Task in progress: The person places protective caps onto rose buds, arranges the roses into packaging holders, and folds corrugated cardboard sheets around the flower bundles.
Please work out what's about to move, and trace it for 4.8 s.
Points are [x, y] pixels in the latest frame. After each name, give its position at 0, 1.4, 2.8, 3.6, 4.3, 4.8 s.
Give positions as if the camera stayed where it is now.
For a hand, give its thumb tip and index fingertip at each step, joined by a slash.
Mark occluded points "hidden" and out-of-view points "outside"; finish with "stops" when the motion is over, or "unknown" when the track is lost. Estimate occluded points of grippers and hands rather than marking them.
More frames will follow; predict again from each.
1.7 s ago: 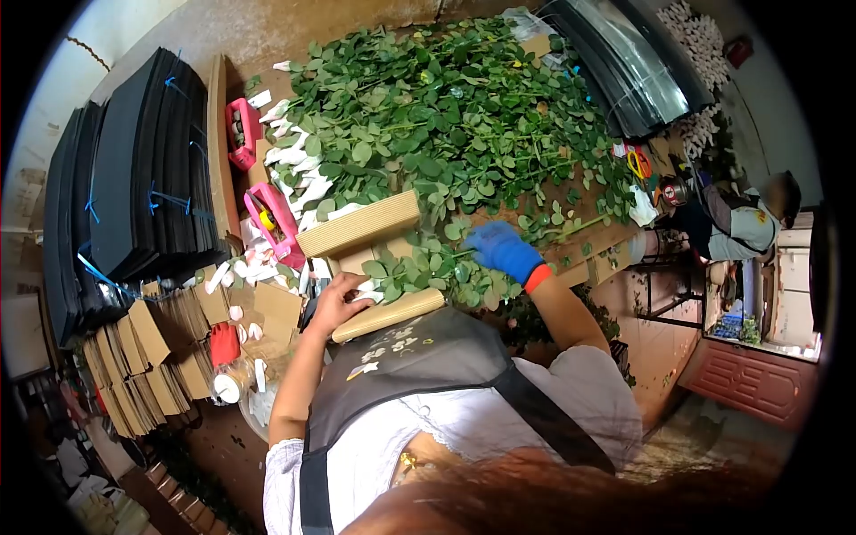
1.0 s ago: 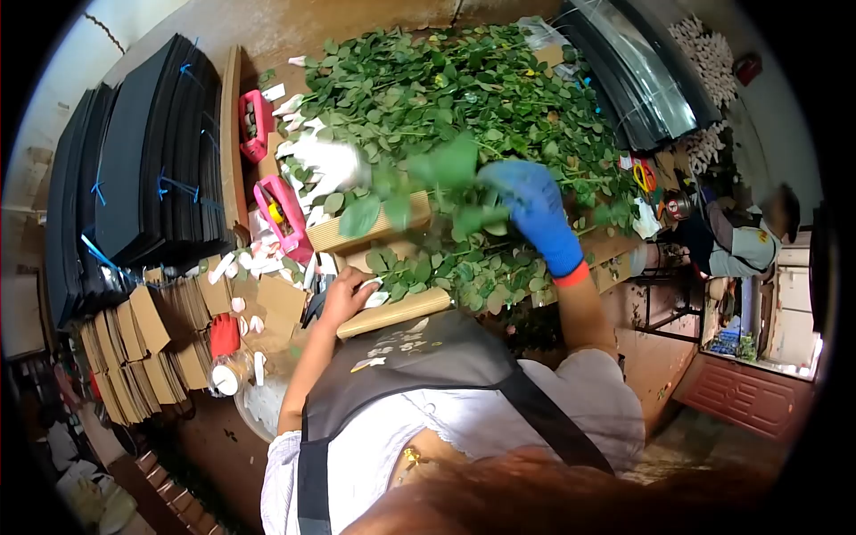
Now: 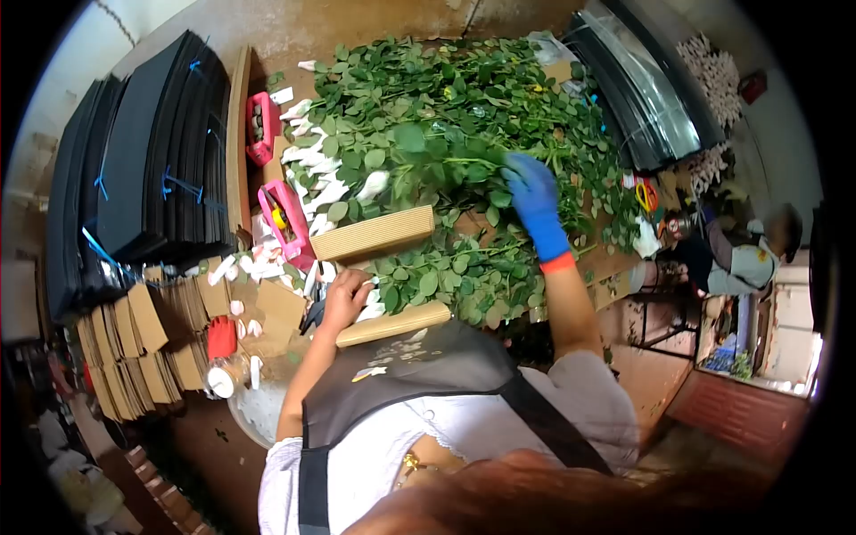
leafy rose stem with white cap: [461, 162] [445, 251] hidden hidden hidden hidden
bunch of white mesh bud caps: hidden hidden [356, 287] [346, 297] [315, 306] [319, 306]
left hand: [370, 287]/[368, 279] [370, 287]/[359, 263] [342, 271]/[336, 280] [329, 281]/[331, 290] [323, 308]/[319, 307] [318, 310]/[317, 317]
right hand: [503, 177]/[499, 164] [502, 232]/[494, 220] [384, 267]/[392, 248] [390, 279]/[396, 251] [394, 299]/[389, 251] [392, 302]/[386, 254]

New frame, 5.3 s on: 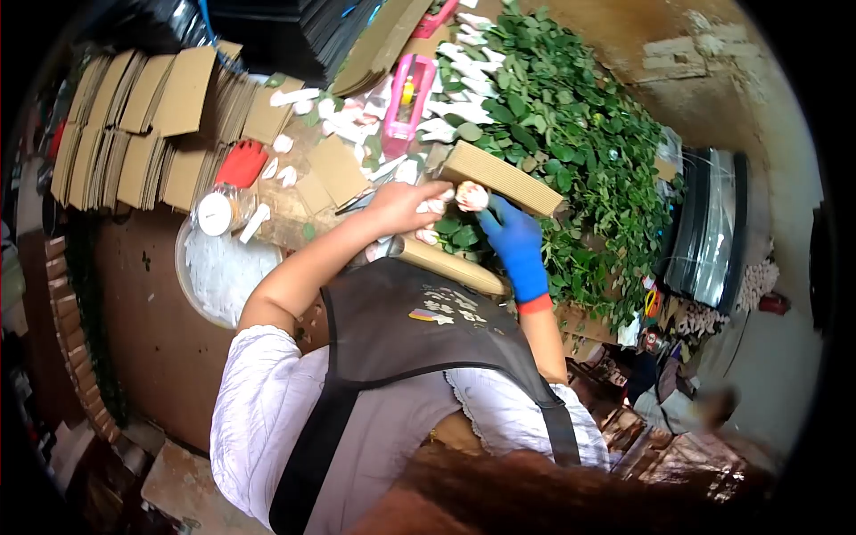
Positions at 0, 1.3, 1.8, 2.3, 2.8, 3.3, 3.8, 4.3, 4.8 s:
leafy pink rose stem: hidden [547, 144] [536, 216] [497, 257] [496, 244] hidden hidden hidden hidden
bunch of white mesh bud caps: [431, 206] [420, 200] [421, 230] [279, 266] hidden hidden hidden hidden hidden
left hand: [433, 217]/[440, 189] [432, 204]/[434, 189] [403, 159]/[424, 143] [260, 242]/[265, 248] [330, 242]/[322, 251] [409, 217]/[425, 190] [424, 235]/[425, 185] [433, 228]/[425, 189] [440, 216]/[426, 195]
right hand: [483, 214]/[488, 199] [571, 143]/[574, 133] [593, 241]/[587, 222] [562, 268]/[557, 253] [544, 240]/[551, 227] [442, 243]/[449, 235] [439, 241]/[448, 239] [451, 225]/[456, 220] [451, 210]/[460, 202]

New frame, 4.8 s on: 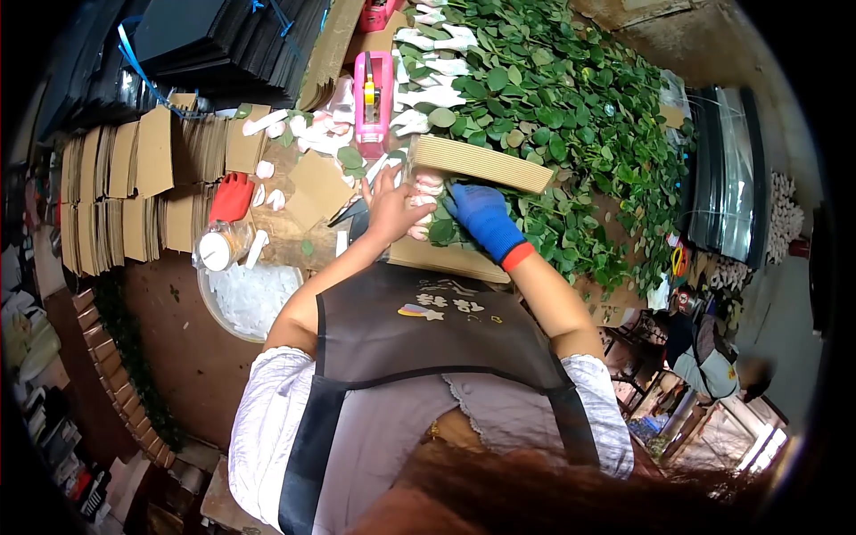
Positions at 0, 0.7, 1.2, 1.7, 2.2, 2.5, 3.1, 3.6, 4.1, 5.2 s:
long corrugated cardboard sheet: hidden hidden hidden [343, 12] [343, 22] [535, 96] [482, 147] [486, 144] [471, 150] [483, 141]
left hand: [431, 209]/[414, 191] [434, 199]/[421, 181] [434, 199]/[423, 185] [397, 163]/[374, 148] [351, 119]/[349, 113] [421, 222]/[406, 205] [400, 228]/[381, 233] [439, 224]/[462, 192] [443, 228]/[452, 199] [412, 221]/[423, 189]
right hand: [442, 202]/[451, 191] [445, 194]/[452, 186] [439, 188]/[445, 182] [455, 203]/[456, 184] [456, 230]/[447, 195] [509, 204]/[503, 192] [461, 243]/[459, 233] [453, 247]/[448, 239] [408, 181]/[405, 138] [439, 217]/[450, 230]

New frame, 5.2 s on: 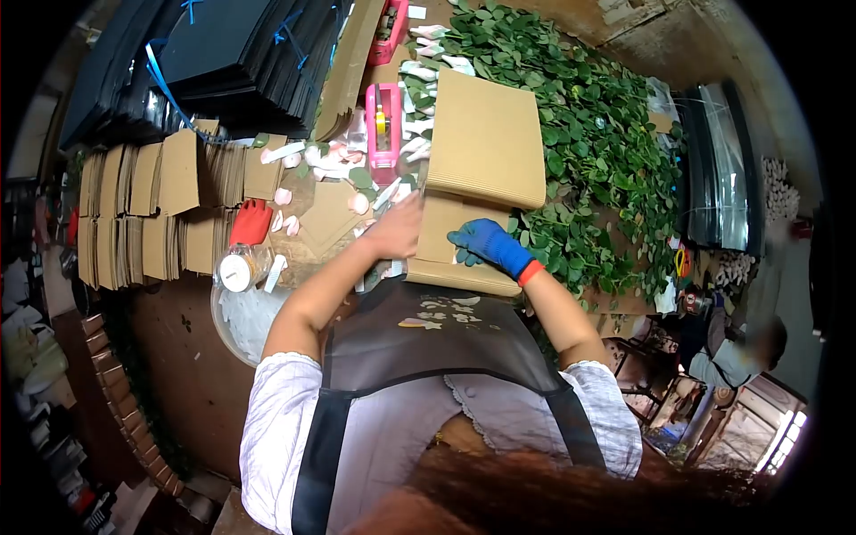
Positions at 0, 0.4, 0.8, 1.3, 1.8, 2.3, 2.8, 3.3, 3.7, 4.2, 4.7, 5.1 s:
leafy rose stem with white cap: hidden hidden hidden hidden [580, 85] [543, 260] [562, 256] [562, 256] hidden hidden hidden hidden
leafy rose stem with white cap: hidden hidden hidden hidden hidden hidden [536, 115] [594, 124] [511, 242] [517, 253] stops
leafy rose stem with white cap: hidden hidden hidden hidden hidden hidden hidden hidden hidden hidden [595, 83] [538, 125]
left hand: [425, 241]/[434, 210] [441, 245]/[446, 231] [447, 242]/[445, 231] [449, 241]/[450, 230] [447, 238]/[450, 229] [451, 264]/[454, 227] [460, 250]/[464, 228] [438, 261]/[450, 247] [432, 249]/[450, 215] [447, 255]/[457, 234] [443, 246]/[444, 232] [441, 246]/[447, 232]
right hand: [451, 236]/[461, 249] [456, 239]/[469, 248] [555, 173]/[568, 146] [551, 157]/[550, 145] [594, 111]/[593, 98] [554, 272]/[554, 267] [574, 130]/[575, 116] [651, 165]/[649, 150] [572, 250]/[566, 242] [585, 181]/[588, 170] [642, 127]/[645, 113] [562, 146]/[563, 137]

